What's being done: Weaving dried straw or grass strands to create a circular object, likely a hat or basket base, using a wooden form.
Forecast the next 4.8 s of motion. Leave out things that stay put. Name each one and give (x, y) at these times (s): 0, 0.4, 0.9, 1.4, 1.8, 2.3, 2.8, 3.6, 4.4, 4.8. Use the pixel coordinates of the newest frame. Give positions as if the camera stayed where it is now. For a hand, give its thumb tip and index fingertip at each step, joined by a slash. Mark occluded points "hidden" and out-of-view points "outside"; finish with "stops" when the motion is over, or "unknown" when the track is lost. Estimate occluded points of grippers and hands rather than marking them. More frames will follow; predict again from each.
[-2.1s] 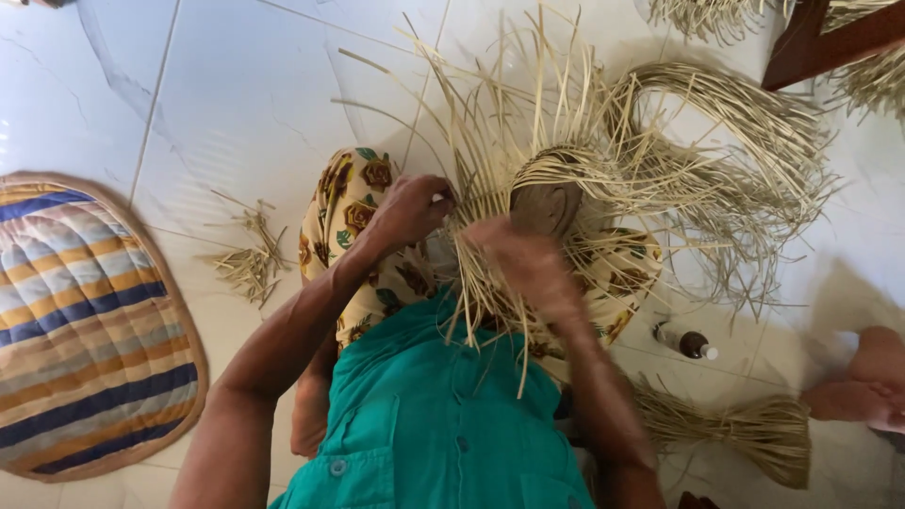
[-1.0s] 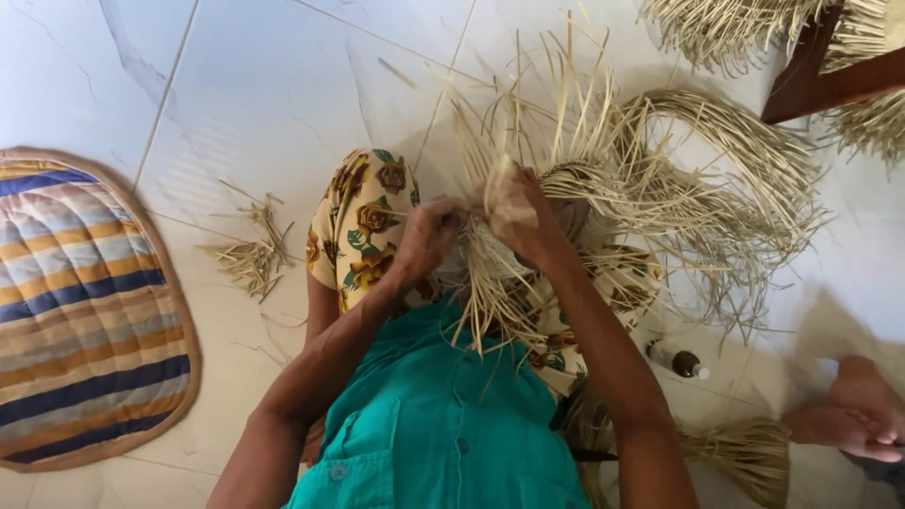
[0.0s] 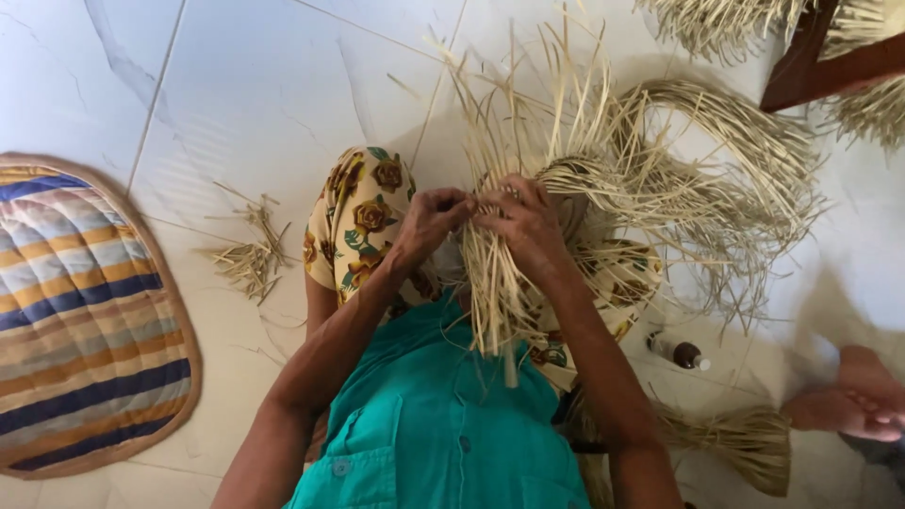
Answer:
left hand: (472, 207)/(473, 211) (479, 208)/(476, 216) (488, 202)/(478, 214) (485, 200)/(481, 211) (483, 198)/(483, 208) (495, 197)/(491, 204) (501, 199)/(490, 211) (505, 198)/(500, 205) (513, 191)/(495, 203) (516, 193)/(500, 205)
right hand: (487, 217)/(471, 217) (481, 206)/(490, 197) (477, 189)/(495, 182) (513, 212)/(520, 180) (495, 210)/(499, 201) (493, 184)/(513, 169) (542, 170)/(547, 181) (510, 202)/(518, 185) (509, 203)/(506, 200) (510, 197)/(522, 176)

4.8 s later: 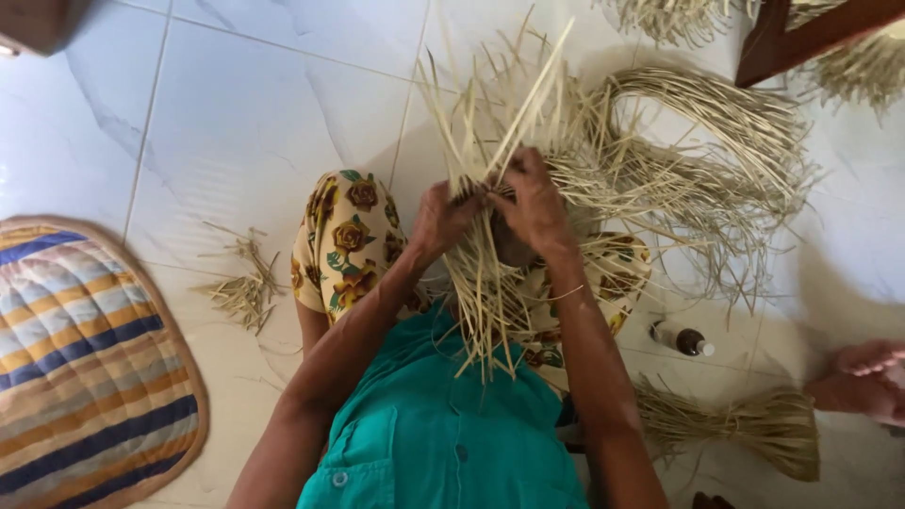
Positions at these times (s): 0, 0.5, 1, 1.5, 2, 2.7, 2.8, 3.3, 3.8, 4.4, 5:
left hand: (491, 192)/(477, 206) (501, 189)/(478, 205) (497, 191)/(485, 201) (505, 196)/(472, 210) (370, 96)/(376, 99) (301, 161)/(308, 165) (297, 162)/(305, 166) (296, 156)/(307, 161) stops
right hand: (490, 196)/(499, 174) (492, 169)/(497, 176) (494, 186)/(506, 179) (508, 222)/(490, 212) (482, 285)/(475, 308) (734, 77)/(728, 70) (672, 62)/(678, 70) (595, 107)/(596, 110) (605, 108)/(598, 106) (575, 105)/(584, 93) (585, 93)/(590, 100)

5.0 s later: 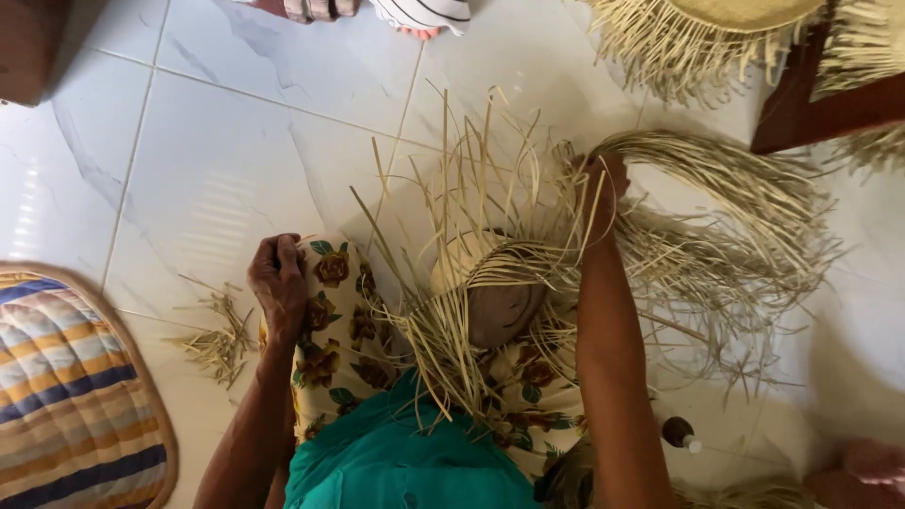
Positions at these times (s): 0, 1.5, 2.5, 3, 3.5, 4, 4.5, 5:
single straw strand: hidden hidden hidden hidden hidden (570, 413) (520, 276) (512, 357)
left hand: (283, 238)/(297, 239) (285, 237)/(300, 239) (284, 238)/(298, 239) (283, 236)/(295, 234) (596, 393)/(593, 415) (364, 288)/(365, 299) (250, 237)/(261, 225) (457, 373)/(484, 357)
right hand: (586, 161)/(592, 168) (605, 161)/(608, 165) (590, 157)/(602, 165) (674, 166)/(665, 165) (601, 456)/(596, 425) outside/(721, 482) outside/(893, 415) (568, 366)/(542, 396)

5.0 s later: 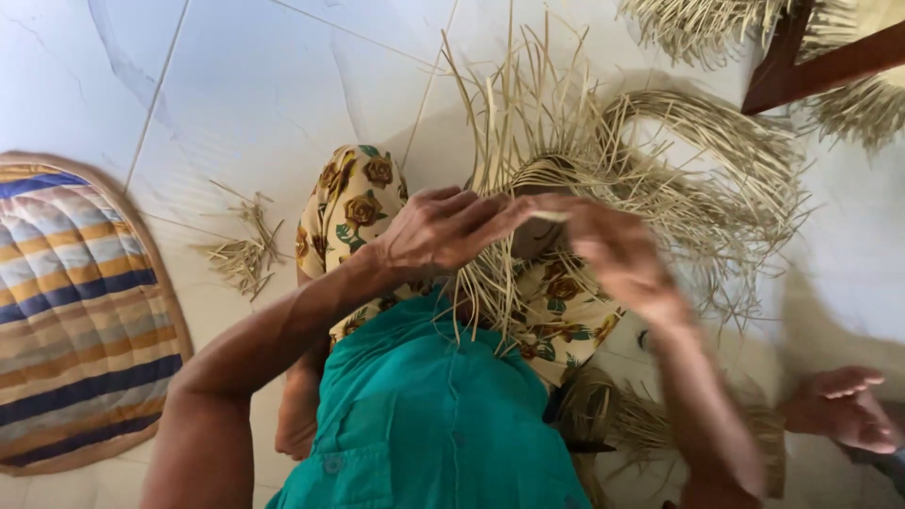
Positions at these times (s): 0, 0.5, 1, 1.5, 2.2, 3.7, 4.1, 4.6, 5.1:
single straw strand: (549, 215) (536, 225) (474, 245) (488, 206) (461, 199) hidden hidden hidden hidden
left hand: (500, 219)/(529, 202) (427, 163)/(433, 162) (493, 194)/(482, 183) (444, 181)/(451, 170) (441, 221)/(441, 198) (464, 199)/(462, 187) (465, 199)/(468, 196) (469, 197)/(467, 187) (475, 198)/(470, 200)
right hand: (595, 232)/(565, 265) (583, 261)/(562, 242) (498, 239)/(483, 240) (512, 212)/(504, 209) (472, 204)/(476, 206) (484, 207)/(477, 197) (475, 204)/(474, 201) (473, 203)/(471, 198) (468, 200)/(475, 183)

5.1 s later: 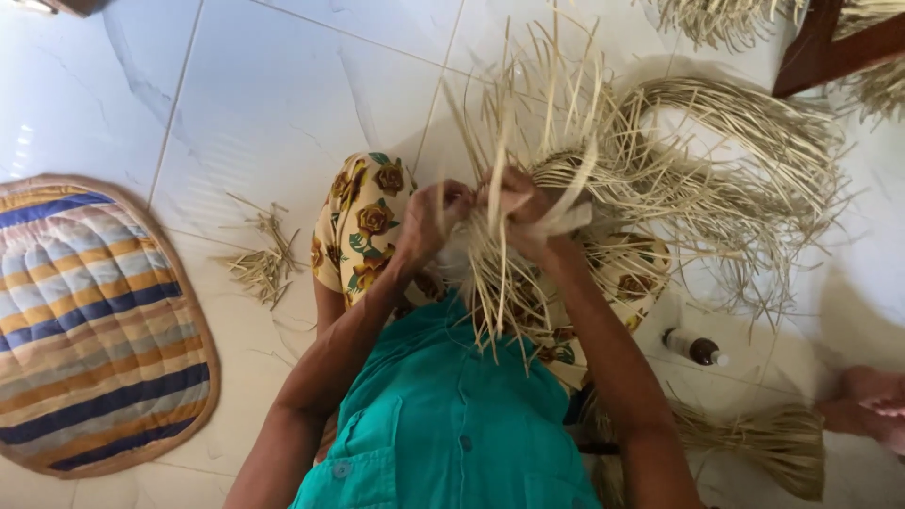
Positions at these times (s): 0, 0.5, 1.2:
right hand: (472, 205)/(478, 187) (476, 194)/(491, 169) (496, 201)/(497, 186)

